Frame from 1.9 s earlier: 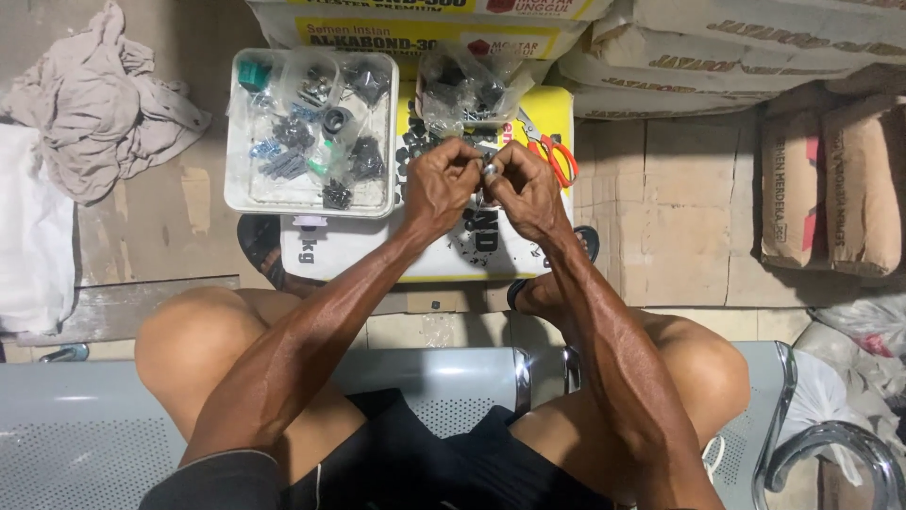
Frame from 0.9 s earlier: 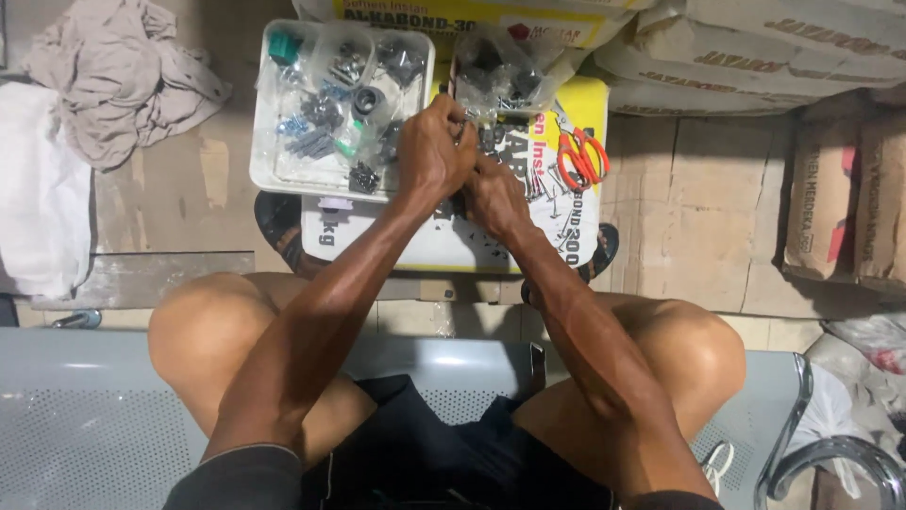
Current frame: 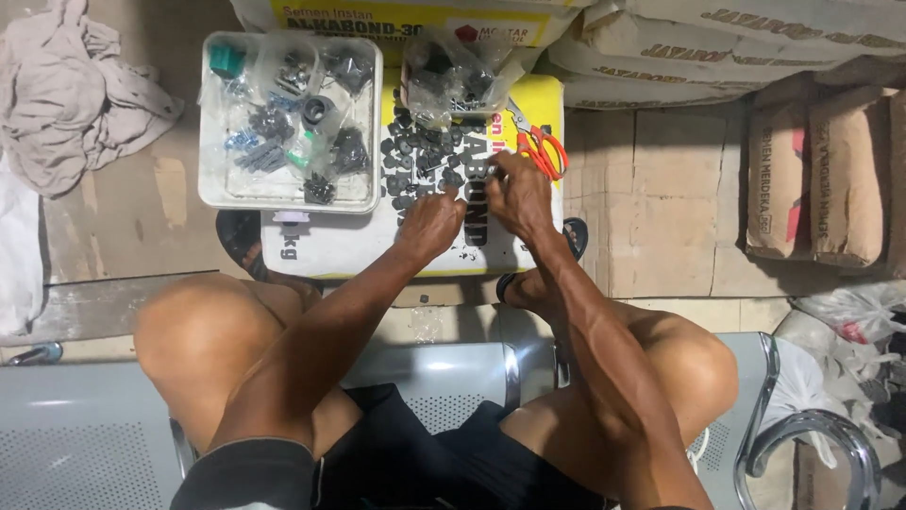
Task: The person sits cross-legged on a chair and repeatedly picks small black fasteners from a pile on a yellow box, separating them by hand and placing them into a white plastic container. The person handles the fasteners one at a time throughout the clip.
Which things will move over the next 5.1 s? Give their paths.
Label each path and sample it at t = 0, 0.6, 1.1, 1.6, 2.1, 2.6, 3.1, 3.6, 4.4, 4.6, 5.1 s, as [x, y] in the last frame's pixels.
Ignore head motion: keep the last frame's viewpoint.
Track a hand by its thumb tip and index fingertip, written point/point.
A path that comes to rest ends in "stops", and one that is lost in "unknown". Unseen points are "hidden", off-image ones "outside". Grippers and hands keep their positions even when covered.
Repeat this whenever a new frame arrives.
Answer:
small black fastener: [453, 191] [445, 151] [456, 142] [428, 178] hidden hidden hidden hidden hidden hidden hidden
small black fastener: hidden hidden hidden hidden [451, 183] [452, 183] [440, 153] [444, 156] hidden hidden hidden
left hand: [449, 215]/[451, 220] [431, 138]/[428, 130] [446, 143]/[457, 139] [409, 121]/[417, 127] [450, 212]/[460, 209] [456, 208]/[459, 215] [425, 142]/[422, 136] [432, 148]/[434, 142] [415, 166]/[419, 169] [420, 161]/[425, 165] [438, 216]/[440, 224]
right hand: [491, 185]/[486, 175] [464, 159]/[457, 145] [458, 147]/[462, 126] [433, 181]/[434, 174] [496, 202]/[490, 196] [495, 192]/[489, 189] [461, 164]/[449, 144] [461, 165]/[449, 148] [427, 186]/[426, 185] [451, 183]/[452, 182] [490, 194]/[488, 196]

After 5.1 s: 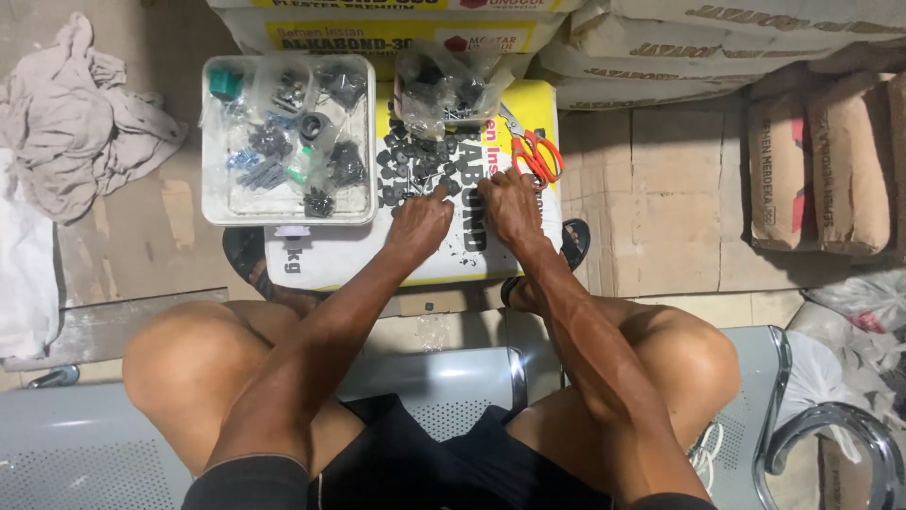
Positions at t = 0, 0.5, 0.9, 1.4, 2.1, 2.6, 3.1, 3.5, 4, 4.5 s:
small black fastener: [450, 187] [466, 147] [441, 147] [442, 160] [441, 154] [438, 151] [449, 157] [442, 173] hidden hidden
left hand: [436, 220]/[438, 228] [455, 157]/[460, 151] [431, 144]/[430, 134] [431, 153]/[433, 147] [428, 149]/[427, 142] [429, 149]/[426, 142] [444, 160]/[450, 155] [432, 184]/[434, 185] [423, 223]/[424, 227] [433, 215]/[427, 214]
right hand: [486, 196]/[484, 197] [482, 155]/[475, 143] [455, 171]/[450, 150] [456, 171]/[443, 159] [456, 165]/[444, 152] [454, 163]/[442, 152] [452, 164]/[451, 145] [444, 181]/[447, 176] [494, 192]/[491, 190] [485, 195]/[488, 192]

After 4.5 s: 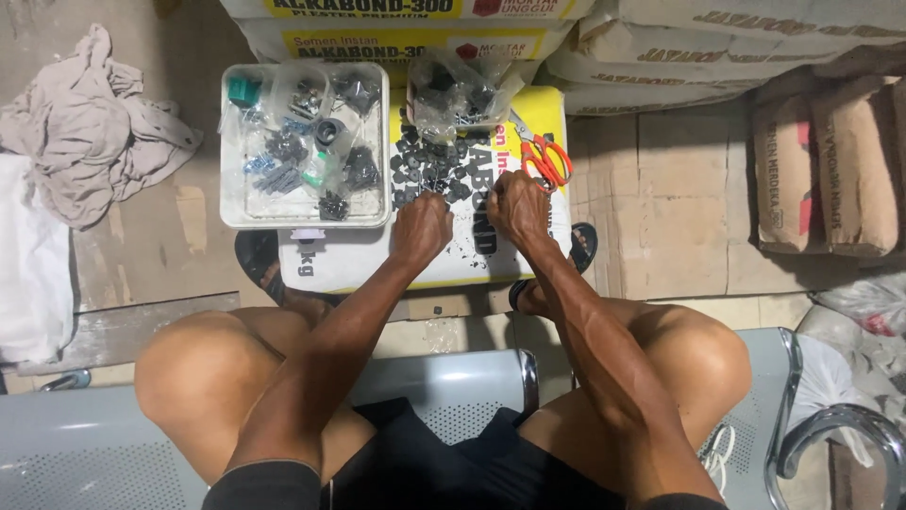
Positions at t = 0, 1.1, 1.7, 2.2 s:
small black fastener: hidden [460, 182] [459, 158] [464, 183]
left hand: [444, 216]/[438, 216] [448, 178]/[455, 175] [448, 148]/[454, 146] [443, 211]/[447, 215]
right hand: [495, 197]/[498, 194] [473, 185]/[468, 194] [456, 171]/[456, 138] [471, 183]/[466, 188]

